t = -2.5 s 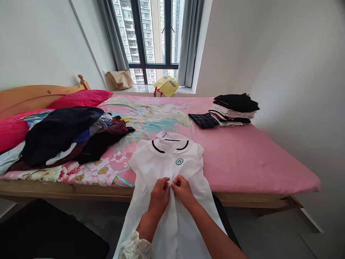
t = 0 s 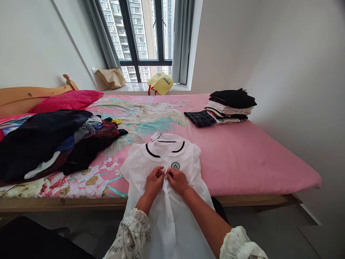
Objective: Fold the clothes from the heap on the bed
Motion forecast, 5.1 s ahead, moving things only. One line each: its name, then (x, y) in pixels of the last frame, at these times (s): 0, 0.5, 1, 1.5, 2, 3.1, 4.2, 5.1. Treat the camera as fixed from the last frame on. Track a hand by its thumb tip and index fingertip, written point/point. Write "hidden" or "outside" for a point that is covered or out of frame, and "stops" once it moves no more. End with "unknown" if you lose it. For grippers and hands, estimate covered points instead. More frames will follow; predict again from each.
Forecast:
white blouse with black-trimmed collar: (167, 198) (166, 197) (167, 198) (166, 196) (166, 192) (167, 197) (164, 182) (162, 183)
left hand: (164, 175)/(164, 168) (164, 175)/(164, 168) (165, 175)/(165, 168) (165, 177)/(165, 169) (163, 177)/(164, 169) (165, 176)/(165, 170) (158, 163)/(161, 161) (156, 166)/(160, 164)
right hand: (168, 175)/(167, 176) (169, 175)/(167, 175) (170, 175)/(167, 176) (167, 175)/(168, 175) (169, 175)/(169, 174) (168, 173)/(170, 172) (167, 159)/(164, 159) (161, 161)/(162, 163)

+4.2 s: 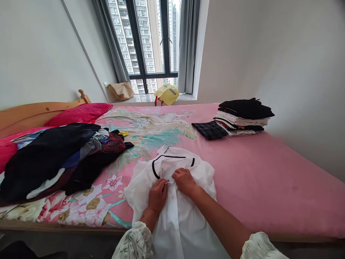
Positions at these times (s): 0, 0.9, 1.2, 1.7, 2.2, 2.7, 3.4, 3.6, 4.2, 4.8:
left hand: (166, 184)/(170, 181) (164, 188)/(169, 185) (168, 192)/(174, 189) (165, 189)/(169, 186) (166, 189)/(170, 189) (167, 188)/(171, 188) (167, 188)/(169, 186) (167, 189)/(169, 186) (169, 189)/(168, 180) (169, 187)/(167, 182)
right hand: (176, 178)/(173, 178) (170, 181)/(171, 183) (171, 181)/(172, 186) (171, 183)/(173, 187) (172, 184)/(171, 185) (172, 184)/(171, 185) (171, 187)/(170, 186) (171, 188)/(171, 187) (173, 187)/(171, 189) (172, 186)/(171, 187)

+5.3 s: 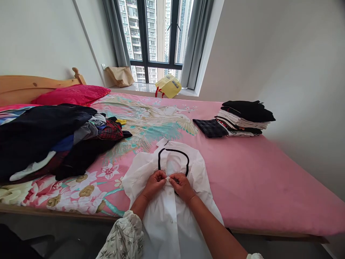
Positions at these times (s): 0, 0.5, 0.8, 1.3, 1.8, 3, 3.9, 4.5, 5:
white blouse with black-trimmed collar: (169, 205) (169, 205) (169, 206) (170, 205) (170, 206) (175, 227) outside outside outside
left hand: (167, 180)/(165, 179) (167, 181)/(164, 179) (167, 181)/(164, 179) (167, 180)/(163, 178) (168, 180)/(165, 179) (120, 195)/(124, 192) outside outside outside
right hand: (170, 179)/(169, 180) (170, 180)/(170, 178) (171, 180)/(171, 177) (170, 179)/(169, 181) (171, 179)/(170, 180) (229, 185)/(227, 188) outside outside outside

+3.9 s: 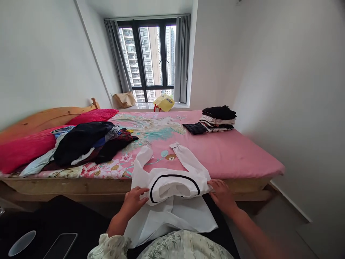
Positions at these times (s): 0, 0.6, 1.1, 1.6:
left hand: (146, 199)/(149, 190) (143, 204)/(147, 201) (143, 206)/(147, 204) (146, 200)/(148, 200)
right hand: (213, 192)/(208, 183) (209, 201)/(205, 193) (201, 205)/(199, 204) (198, 206)/(194, 196)

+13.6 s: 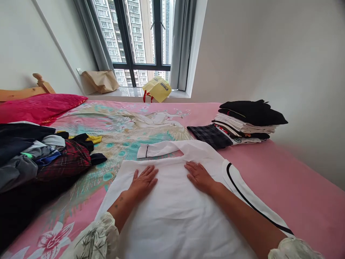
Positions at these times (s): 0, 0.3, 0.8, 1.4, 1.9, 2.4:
white blouse with black-trimmed collar: (175, 207) (174, 204) (177, 199) (177, 209) (176, 215) (182, 226)
left hand: (155, 179)/(157, 171) (153, 173)/(152, 163) (145, 173)/(141, 163) (135, 210)/(134, 190) unknown
right hand: (188, 174)/(184, 166) (189, 161)/(191, 152) (204, 160)/(216, 155) (229, 204)/(235, 188) (278, 252)/(278, 225) outside

